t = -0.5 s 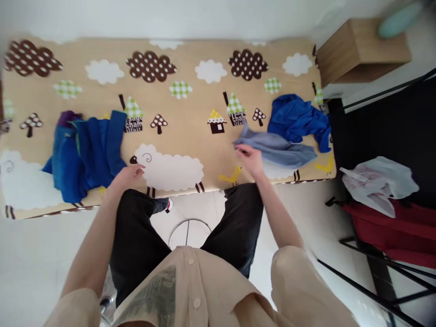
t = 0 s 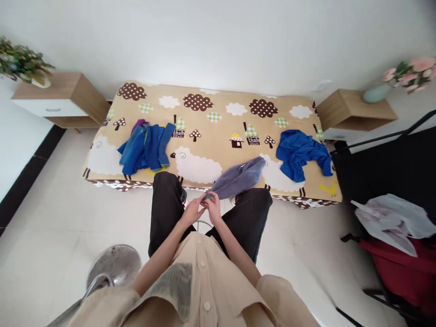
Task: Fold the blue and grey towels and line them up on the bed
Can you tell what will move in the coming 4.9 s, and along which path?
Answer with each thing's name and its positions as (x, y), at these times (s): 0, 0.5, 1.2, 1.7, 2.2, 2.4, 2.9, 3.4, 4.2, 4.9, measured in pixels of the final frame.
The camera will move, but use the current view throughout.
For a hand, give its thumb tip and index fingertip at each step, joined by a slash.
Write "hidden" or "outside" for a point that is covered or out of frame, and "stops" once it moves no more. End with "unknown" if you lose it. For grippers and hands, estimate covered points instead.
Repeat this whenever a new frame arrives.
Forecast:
grey towel: (237, 179) (236, 186) (234, 189) (234, 189) (188, 194) (163, 184) (118, 194) (165, 179) (236, 167) (234, 124)
left hand: (203, 209)/(205, 196) (200, 205)/(204, 204) (200, 208)/(202, 200) (196, 203)/(203, 202) (148, 171)/(153, 168) (103, 158)/(108, 155) outside (48, 135)/(48, 132) (161, 127)/(159, 129) (166, 109)/(164, 111)
right hand: (205, 198)/(208, 193) (214, 202)/(217, 198) (208, 198)/(210, 196) (201, 206)/(199, 199) (212, 201)/(212, 201) (212, 205)/(211, 203) (215, 205)/(212, 207) (266, 185)/(260, 180) (318, 171)/(316, 170) (303, 140)/(305, 137)

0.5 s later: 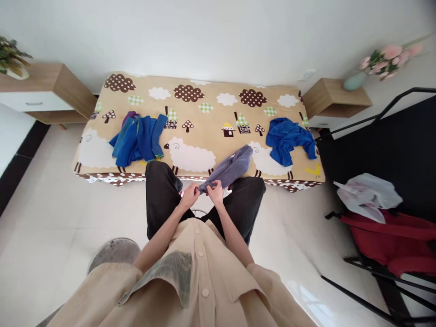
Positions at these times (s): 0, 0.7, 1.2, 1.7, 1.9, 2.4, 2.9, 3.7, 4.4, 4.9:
grey towel: (229, 169) (226, 171) (226, 171) (183, 176) (158, 166) (114, 171) (160, 158) (227, 148) (225, 107) (220, 135)
left hand: (196, 190)/(199, 189) (196, 193)/(198, 185) (192, 188)/(198, 187) (143, 155)/(148, 153) (98, 139)/(103, 137) outside (40, 117)/(40, 114) (153, 113)/(152, 115) (157, 97)/(156, 99) (171, 149)/(170, 151)
right hand: (209, 187)/(211, 183) (203, 182)/(205, 181) (197, 190)/(195, 185) (207, 186)/(207, 186) (207, 190)/(206, 189) (210, 190)/(207, 191) (256, 167)/(250, 163) (302, 150)/(300, 149) (289, 124)/(290, 121) (262, 159)/(264, 157)

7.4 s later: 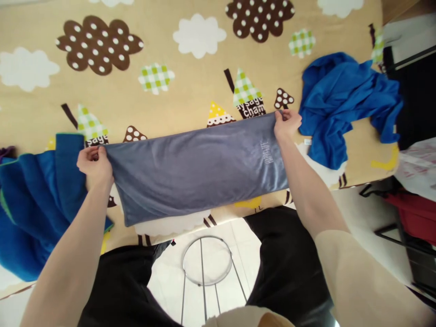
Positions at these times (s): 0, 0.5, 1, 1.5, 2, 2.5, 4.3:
grey towel: (198, 169) (197, 166) (197, 170) (200, 167) (205, 163) (202, 169) (208, 178)
left hand: (101, 148)/(96, 147) (108, 146)/(102, 142) (133, 153)/(114, 138) (170, 185)/(163, 168) (164, 190)/(157, 174) (177, 213)/(180, 199) (131, 233)/(128, 230)
right hand: (280, 105)/(279, 111) (276, 109)/(280, 106) (259, 122)/(265, 106) (247, 165)/(243, 149) (269, 162)/(270, 146) (258, 180)/(253, 168) (202, 234)/(208, 209)

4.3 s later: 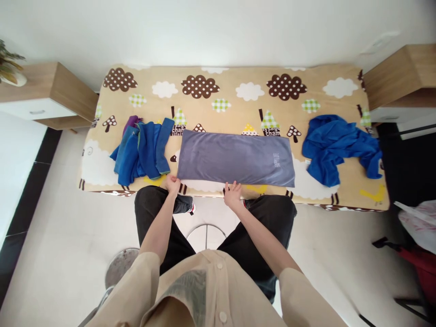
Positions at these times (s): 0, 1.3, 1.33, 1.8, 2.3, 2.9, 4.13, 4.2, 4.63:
left hand: (177, 179)/(176, 176) (185, 159)/(184, 146) (186, 162)/(185, 149) (197, 215)/(202, 210) (172, 206)/(177, 205) (179, 202)/(182, 203) (211, 158)/(213, 160) (219, 150)/(221, 151) (235, 134)/(236, 131)
right hand: (220, 196)/(228, 182) (221, 192)/(227, 182) (222, 192)/(227, 182) (272, 187)/(282, 183) (267, 189)/(276, 185) (221, 202)/(227, 189) (232, 178)/(233, 182) stops

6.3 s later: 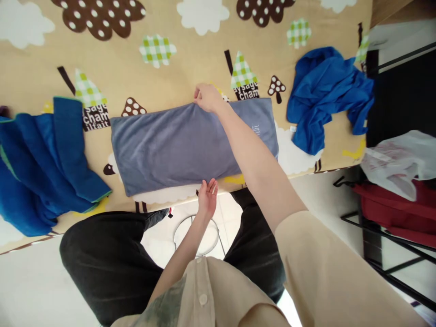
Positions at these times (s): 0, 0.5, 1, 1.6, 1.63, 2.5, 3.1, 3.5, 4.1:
grey towel: (196, 144) (195, 146) hidden hidden hidden (177, 311) (153, 172) (177, 166) (178, 168)
left hand: (204, 179)/(208, 181) (172, 186)/(179, 195) unknown
right hand: (195, 100)/(195, 98) (215, 66)/(215, 65) unknown

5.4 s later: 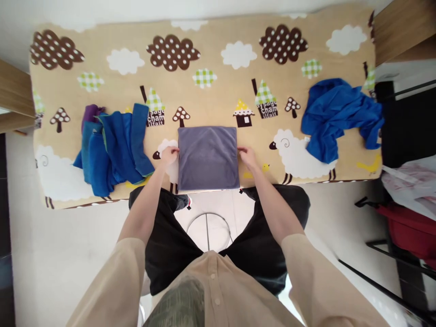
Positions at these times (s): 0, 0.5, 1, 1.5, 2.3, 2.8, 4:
left hand: (176, 152)/(180, 151) (180, 130)/(183, 130) (182, 129)/(184, 130) (185, 117)/(183, 121) (185, 120)/(184, 117) (196, 135)/(193, 123) (204, 150)/(199, 139)
right hand: (240, 151)/(235, 149) (232, 129)/(232, 128) (232, 128)/(233, 129) (235, 120)/(235, 125) (236, 121)/(237, 121) (226, 132)/(228, 122) (211, 146)/(214, 135)

